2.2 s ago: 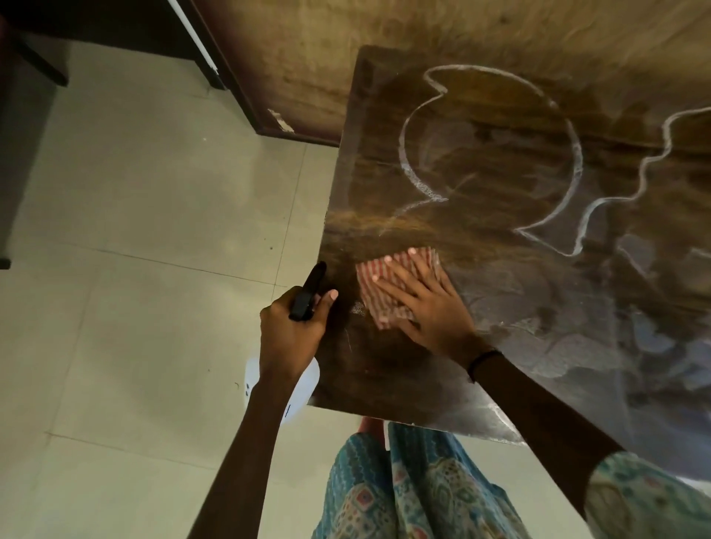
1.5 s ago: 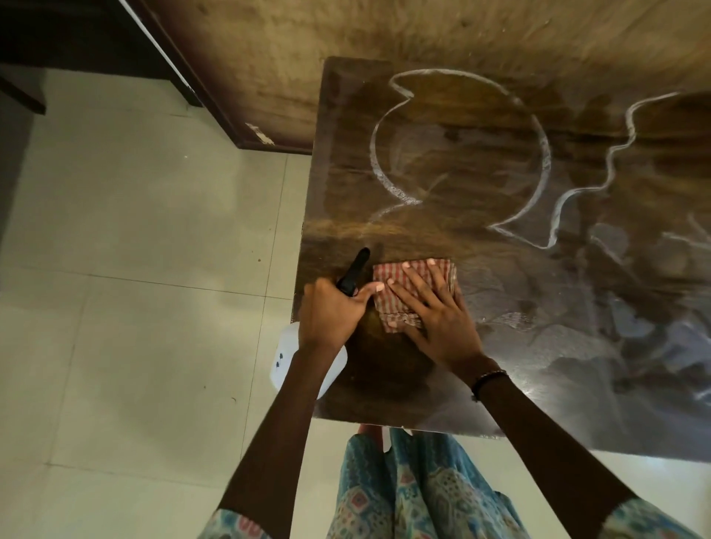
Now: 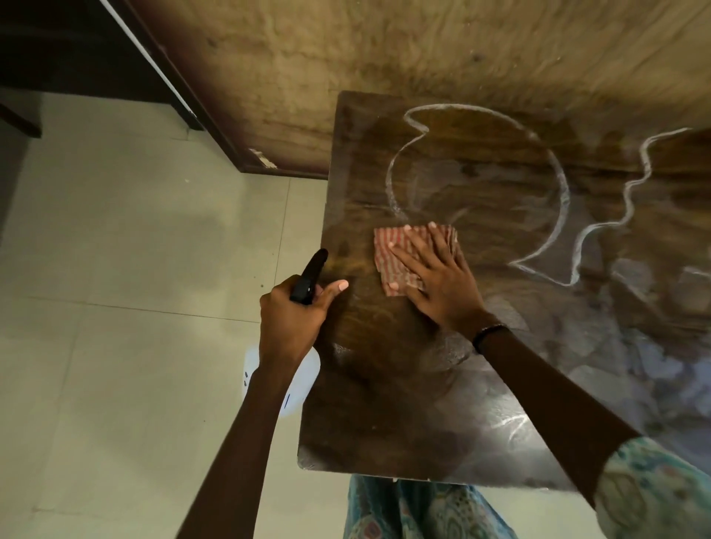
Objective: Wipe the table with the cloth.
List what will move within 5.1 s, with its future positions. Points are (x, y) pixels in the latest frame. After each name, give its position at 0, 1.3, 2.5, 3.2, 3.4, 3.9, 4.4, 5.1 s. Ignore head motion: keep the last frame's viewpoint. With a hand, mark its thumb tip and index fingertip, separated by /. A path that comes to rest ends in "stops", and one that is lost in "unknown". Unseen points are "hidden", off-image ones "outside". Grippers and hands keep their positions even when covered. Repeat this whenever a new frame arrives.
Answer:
red checked cloth: (413, 259) (418, 232) (417, 180) (441, 173) (441, 171) (442, 171) (427, 126) (410, 113)
white spray bottle with black nozzle: (289, 345) (329, 293) (318, 261) (348, 221) (346, 215) (338, 202) (327, 204) (311, 211)
left hand: (342, 278)/(323, 281) (382, 225)/(352, 234) (363, 188)/(339, 196) (409, 165)/(380, 177) (405, 155)/(372, 166) (393, 144)/(369, 158) (377, 139)/(353, 153) (362, 148)/(341, 166)
right hand: (405, 283)/(397, 244) (407, 259)/(401, 219) (413, 206)/(399, 173) (438, 198)/(425, 161) (437, 195)/(425, 162) (436, 197)/(425, 161) (413, 146)/(408, 114) (391, 132)/(391, 99)

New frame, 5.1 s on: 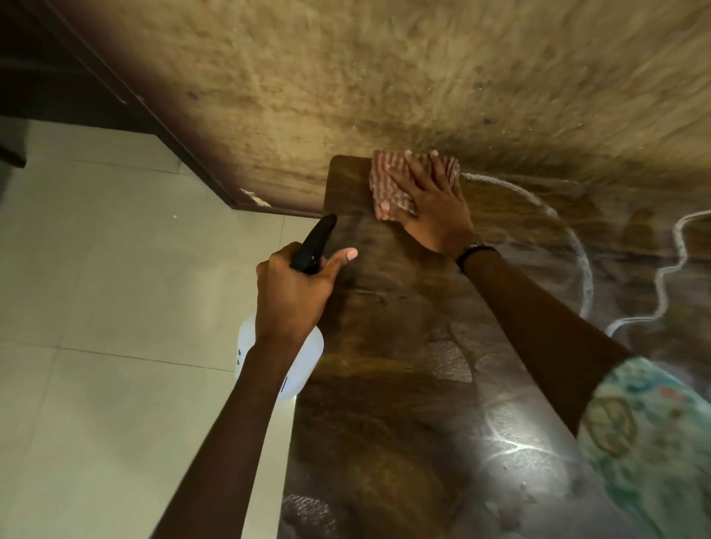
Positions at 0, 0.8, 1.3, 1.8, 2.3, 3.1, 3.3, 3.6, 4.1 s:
red checked cloth: (411, 184) (420, 220) (538, 271) (564, 268) (475, 188) (530, 255) (609, 229) (561, 228) (600, 253)
white spray bottle with black nozzle: (288, 322) (338, 335) (464, 307) (474, 307) (461, 312) (475, 326) (480, 333) (491, 359) (526, 448)
left hand: (351, 248)/(327, 261) (413, 268)/(380, 277) (555, 256)/(506, 265) (547, 253)/(512, 262) (525, 250)/(502, 257) (542, 264)/(519, 280) (549, 276)/(524, 290) (577, 318)/(537, 326) (625, 412)/(570, 404)
right hand: (388, 205)/(390, 167) (411, 253)/(402, 214) (532, 302)/(521, 259) (556, 296)/(545, 253) (461, 217)/(455, 172) (525, 285)/(511, 244) (594, 252)/(586, 209) (553, 256)/(537, 216) (600, 284)/(582, 241)

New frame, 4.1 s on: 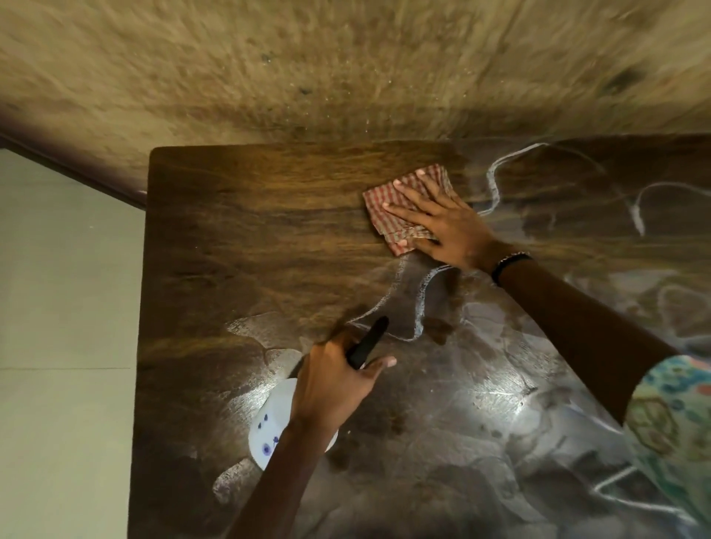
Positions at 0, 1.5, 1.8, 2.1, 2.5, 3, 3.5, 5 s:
red checked cloth: (407, 208) (431, 285) (364, 289) (368, 294) (368, 294) (283, 367) (362, 324) (366, 395)
white spray bottle with black nozzle: (306, 398) (256, 482) (277, 509) (290, 534) outside outside outside outside
left hand: (397, 353)/(364, 354) (329, 409)/(311, 419) (363, 455)/(339, 446) (378, 485)/(348, 448) (333, 462)/(311, 456) (305, 474)/(292, 467) (310, 483)/(297, 470) outside/(310, 538)
right hand: (410, 238)/(392, 199) (423, 309)/(415, 265) (356, 321)/(344, 278) (367, 326)/(349, 286) (371, 325)/(349, 285) (287, 411)/(264, 371) (345, 355)/(338, 307) (370, 426)/(345, 391)

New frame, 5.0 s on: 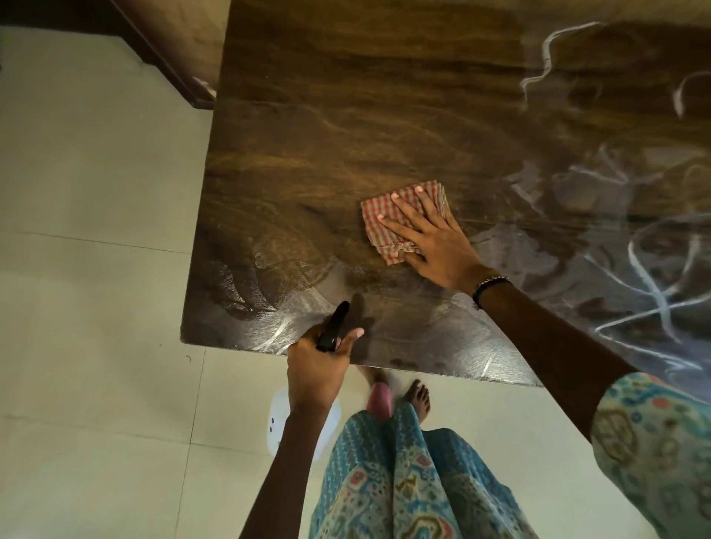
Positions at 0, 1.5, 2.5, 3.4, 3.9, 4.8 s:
red checked cloth: (404, 220) (369, 326) (417, 302) (477, 275) (526, 347) (527, 334)
white spray bottle with black nozzle: (309, 395) (300, 442) (387, 458) (417, 442) (406, 421) (448, 383)
left hand: (362, 327)/(343, 320) (342, 369)/(331, 373) (437, 390)/(429, 405) (496, 402)/(462, 400) (474, 376)/(448, 380) (519, 344)/(495, 352)
right hand: (403, 251)/(386, 214) (379, 364)/(357, 329) (421, 337)/(400, 303) (486, 307)/(463, 274) (520, 378)/(509, 341) (518, 365)/(510, 328)

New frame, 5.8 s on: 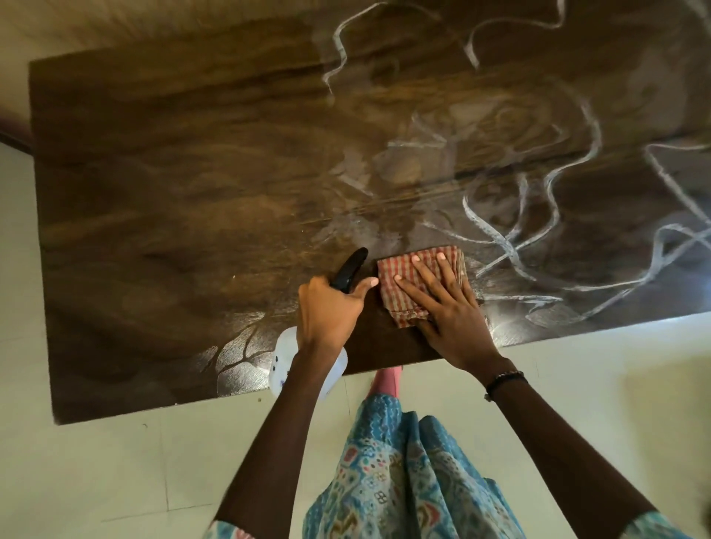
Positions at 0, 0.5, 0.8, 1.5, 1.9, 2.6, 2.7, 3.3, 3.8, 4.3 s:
red checked cloth: (420, 284) (423, 245) (331, 209) (351, 199) (413, 172) (414, 158) (407, 136) (413, 130) (367, 131) (396, 96)
white spray bottle with black nozzle: (315, 336) (286, 312) (284, 282) (283, 249) (302, 218) (299, 196) (296, 190) (280, 177) (294, 155) (301, 117)
left hand: (376, 276)/(351, 296) (341, 247)/(320, 266) (335, 215)/(305, 231) (336, 178)/(303, 205) (360, 158)/(337, 179) (361, 139)/(337, 161) (355, 133)/(334, 154) (337, 113)/(317, 138) (341, 86)/(306, 101) (350, 45)/(315, 64)
right hand: (413, 313)/(404, 275) (417, 273)/(407, 233) (333, 251)/(318, 215) (349, 232)/(331, 205) (414, 201)/(399, 165) (411, 189)/(397, 149) (404, 167)/(390, 125) (419, 158)/(399, 127) (379, 157)/(353, 138) (404, 124)/(382, 94)

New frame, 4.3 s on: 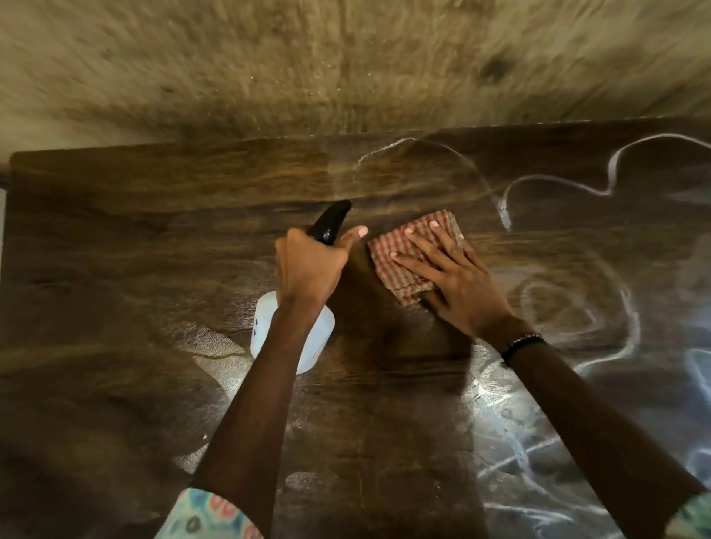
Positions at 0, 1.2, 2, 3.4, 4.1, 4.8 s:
red checked cloth: (414, 256) (333, 157) (399, 215) (496, 150) (500, 182) (565, 244)
white spray bottle with black nozzle: (300, 299) (261, 309) (334, 334) (470, 283) (476, 314) (544, 448)
left hand: (367, 224)/(325, 233) (317, 233)/(292, 250) (412, 259)/(361, 265) (554, 207)/(500, 224) (552, 244)/(510, 263) (655, 388)/(570, 377)
right hand: (420, 288)/(398, 249) (321, 181)/(312, 140) (402, 253)/(383, 219) (484, 180)/(474, 140) (498, 218)/(479, 186) (578, 277)/(544, 245)

